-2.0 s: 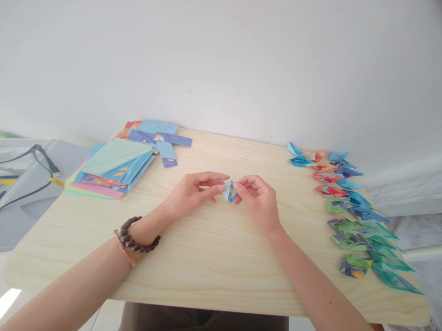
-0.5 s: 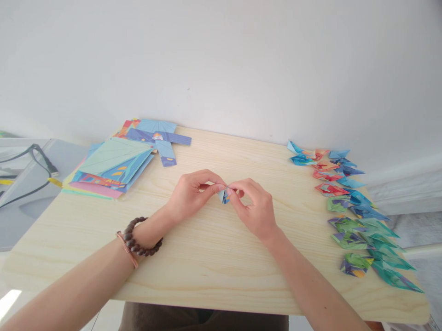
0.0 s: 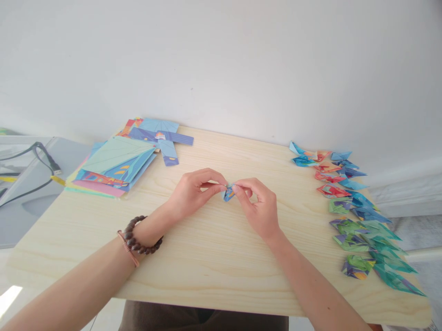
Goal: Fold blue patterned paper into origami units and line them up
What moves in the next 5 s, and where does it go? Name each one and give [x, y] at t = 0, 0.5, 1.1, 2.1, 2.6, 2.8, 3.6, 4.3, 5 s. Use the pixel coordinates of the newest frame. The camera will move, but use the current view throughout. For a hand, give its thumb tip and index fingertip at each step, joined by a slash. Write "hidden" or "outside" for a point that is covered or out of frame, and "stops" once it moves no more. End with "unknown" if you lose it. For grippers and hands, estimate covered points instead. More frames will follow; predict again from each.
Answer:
light blue and mint patterned origami piece: [229, 193] [231, 187] [231, 174] [225, 185] [226, 187] [226, 187] [223, 193] [225, 195] [222, 198]
left hand: [226, 188]/[228, 187] [222, 180]/[221, 178] [213, 168]/[210, 169] [221, 193]/[226, 189] [221, 191]/[222, 192] [221, 193]/[224, 191] [216, 193]/[214, 190] [216, 199]/[227, 196] [212, 203]/[223, 196]
right hand: [237, 189]/[234, 189] [245, 185]/[241, 179] [250, 181]/[247, 177] [241, 192]/[236, 186] [236, 194]/[232, 196] [235, 195]/[231, 194] [234, 193]/[233, 189] [237, 196]/[229, 192] [233, 206]/[224, 198]

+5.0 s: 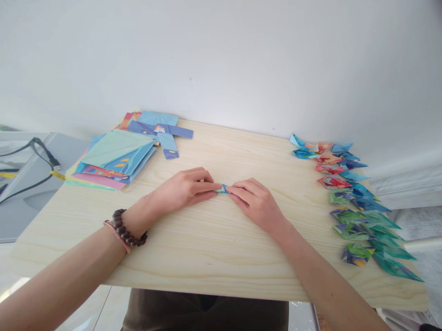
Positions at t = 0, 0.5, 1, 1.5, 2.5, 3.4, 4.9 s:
left hand: [213, 194]/[224, 187] [212, 196]/[222, 193] [205, 203]/[216, 194] [207, 205]/[219, 196] [211, 209]/[225, 197] [209, 207]/[225, 197] [211, 196]/[218, 189]
right hand: [234, 197]/[225, 189] [236, 198]/[226, 195] [236, 199]/[223, 189] [235, 202]/[225, 188] [234, 194]/[227, 192] [244, 188]/[237, 182] [230, 195]/[223, 190]

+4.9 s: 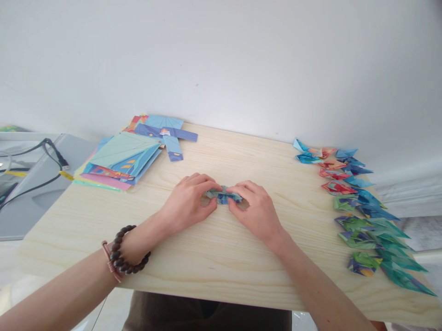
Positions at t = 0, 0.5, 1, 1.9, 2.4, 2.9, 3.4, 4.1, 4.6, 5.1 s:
light blue and mint patterned origami piece: [223, 196] [229, 190] [231, 189] [226, 190] [228, 189] [226, 190] [228, 189] stops
left hand: [215, 199]/[221, 192] [223, 190]/[222, 193] [223, 192]/[224, 192] [221, 196]/[226, 183] [213, 185]/[214, 187] [213, 190]/[212, 180] [213, 190]/[218, 190] [221, 195]/[224, 196] [224, 194]/[227, 194] [225, 196]/[231, 184]
right hand: [233, 199]/[227, 193] [234, 191]/[231, 193] [236, 193]/[232, 188] [242, 196]/[242, 194] [243, 194]/[244, 193] [243, 194]/[242, 194] [243, 195]/[238, 191] [236, 199]/[230, 198] [236, 196]/[233, 197] [238, 196]/[233, 190]

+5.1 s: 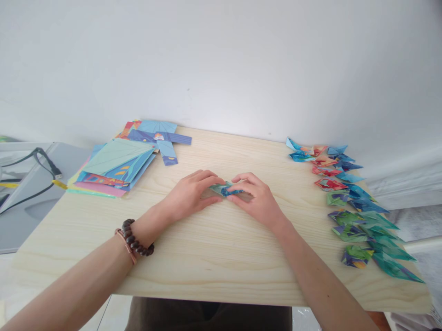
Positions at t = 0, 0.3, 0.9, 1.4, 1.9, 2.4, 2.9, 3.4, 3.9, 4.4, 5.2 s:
left hand: [221, 197]/[226, 186] [219, 193]/[226, 188] [221, 196]/[227, 194] [220, 197]/[225, 194] [220, 196]/[226, 192] [220, 200]/[228, 190] [220, 198]/[226, 194] [222, 197]/[224, 195] [221, 196]/[224, 196] [220, 196]/[225, 188] [214, 195]/[220, 179]

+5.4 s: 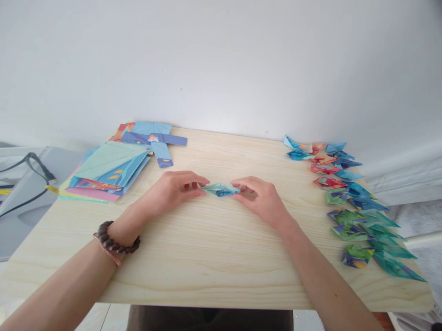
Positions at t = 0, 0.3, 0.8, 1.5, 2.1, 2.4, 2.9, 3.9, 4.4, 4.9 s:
left hand: [205, 194]/[208, 185] [202, 185]/[204, 182] [204, 188]/[208, 181] [206, 188]/[211, 187] [215, 197]/[219, 182] [221, 200]/[222, 199] [223, 205]/[220, 200] [216, 189]/[218, 194] [215, 199]/[219, 194] [198, 195]/[201, 178]
right hand: [236, 196]/[231, 186] [239, 188]/[236, 185] [242, 182]/[240, 183] [239, 186]/[236, 186] [245, 181]/[235, 178] [229, 194]/[226, 192] [225, 202]/[227, 193] [225, 204]/[224, 197] [225, 199]/[222, 188] [236, 189]/[232, 188]

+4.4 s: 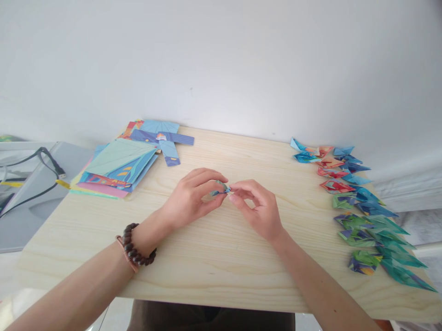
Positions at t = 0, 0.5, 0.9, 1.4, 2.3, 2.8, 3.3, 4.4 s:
light blue and mint patterned origami piece: [224, 190] [220, 187] [225, 188] [221, 194] [219, 195] [217, 197] [217, 190] [230, 183]
left hand: [222, 198]/[227, 194] [205, 195]/[208, 177] [209, 190]/[213, 183] [222, 200]/[230, 188] [219, 200]/[229, 190] [218, 205]/[231, 193] [219, 197]/[226, 186] [211, 185]/[213, 179]
right hand: [233, 199]/[231, 188] [244, 189]/[239, 189] [238, 197]/[235, 188] [229, 203]/[223, 195] [234, 202]/[227, 194] [237, 197]/[231, 195] [237, 200]/[230, 195] [248, 189]/[252, 188]

